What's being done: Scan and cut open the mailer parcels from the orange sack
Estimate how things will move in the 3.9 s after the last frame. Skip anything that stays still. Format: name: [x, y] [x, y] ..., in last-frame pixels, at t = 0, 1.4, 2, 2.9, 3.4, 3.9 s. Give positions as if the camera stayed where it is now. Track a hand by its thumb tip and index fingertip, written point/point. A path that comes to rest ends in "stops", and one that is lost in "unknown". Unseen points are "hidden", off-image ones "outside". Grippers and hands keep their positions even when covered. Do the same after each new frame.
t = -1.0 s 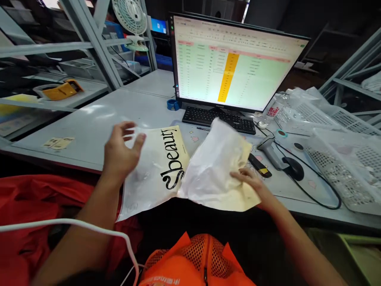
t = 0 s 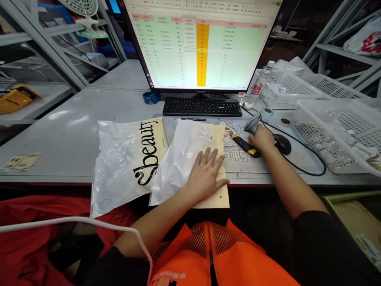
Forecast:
white and cream Sbeauty bag: [190, 161] [188, 174] stops
white and cream Sbeauty bag: [128, 161] [87, 134] [213, 148] [184, 162] [184, 168] [162, 164]
gray barcode scanner: [256, 129] [250, 134] [254, 137] [241, 133] [227, 128] [254, 126]
left hand: [228, 181]/[222, 158] [78, 165]/[87, 148] [185, 159]/[190, 146] [201, 191]/[206, 207] [203, 213]/[206, 230] [207, 235]/[219, 210]
right hand: [252, 135]/[259, 127] [251, 143]/[253, 136] [252, 143]/[255, 137] unknown

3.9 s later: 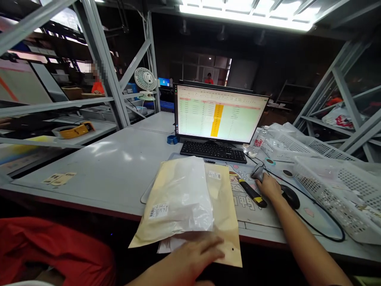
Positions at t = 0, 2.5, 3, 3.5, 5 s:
black computer mouse: [290, 197] [290, 197] [290, 197] [290, 197] [284, 191]

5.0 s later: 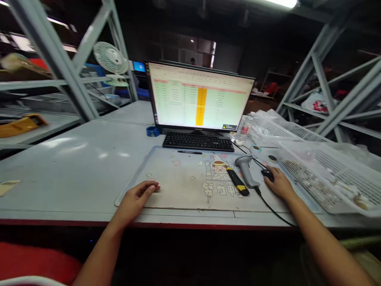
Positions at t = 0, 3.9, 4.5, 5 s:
gray barcode scanner: [246, 169] [246, 169] [245, 161] [225, 158]
blue plastic mailer: hidden [154, 200] [189, 194] [189, 196]
left hand: [156, 185]/[157, 184] [116, 200]/[112, 185] [170, 183]/[168, 172] [170, 183]/[168, 173]
right hand: [266, 176]/[267, 165] [261, 171]/[262, 166] [239, 163]/[243, 170] [225, 160]/[233, 172]

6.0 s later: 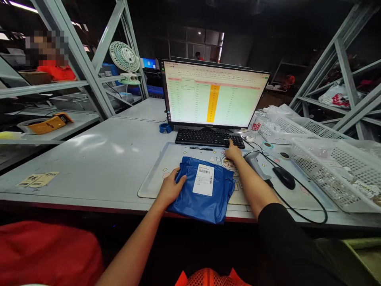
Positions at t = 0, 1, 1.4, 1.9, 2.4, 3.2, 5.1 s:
black and yellow utility knife: hidden hidden [245, 173] [173, 168] [236, 186] [246, 186] [246, 186]
blue plastic mailer: [202, 189] [194, 186] [174, 180] [180, 193] [180, 187] [193, 211] outside
flat beige packet labeled 9798: hidden hidden hidden hidden hidden [190, 198] [188, 186]
left hand: [185, 175]/[182, 168] [175, 172]/[170, 161] [164, 194]/[179, 190] [186, 208]/[191, 204] [190, 209]/[190, 207] [194, 213]/[185, 222] [199, 211]/[212, 193]
right hand: [226, 151]/[230, 144] [223, 153]/[227, 140] [245, 180]/[247, 171] [183, 166]/[176, 164] [242, 184]/[234, 179] [172, 181]/[171, 168] unknown

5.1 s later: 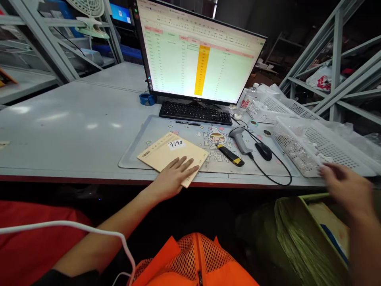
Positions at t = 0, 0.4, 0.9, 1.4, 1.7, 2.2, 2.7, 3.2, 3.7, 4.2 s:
gray barcode scanner: [239, 139] [239, 135] [196, 133] [193, 126] [236, 133] [241, 138] stops
flat beige packet labeled 9798: [173, 157] [181, 159] [180, 159] [180, 160] [178, 164] [180, 160] [177, 160] [190, 166] hidden hidden
left hand: [184, 180]/[197, 164] [203, 192]/[202, 168] [203, 188]/[203, 168] [200, 191]/[202, 170] [184, 184]/[185, 160] [164, 164]/[158, 150] [153, 155]/[144, 141] [147, 158]/[140, 144] [161, 161]/[160, 151] [156, 159]/[153, 153]

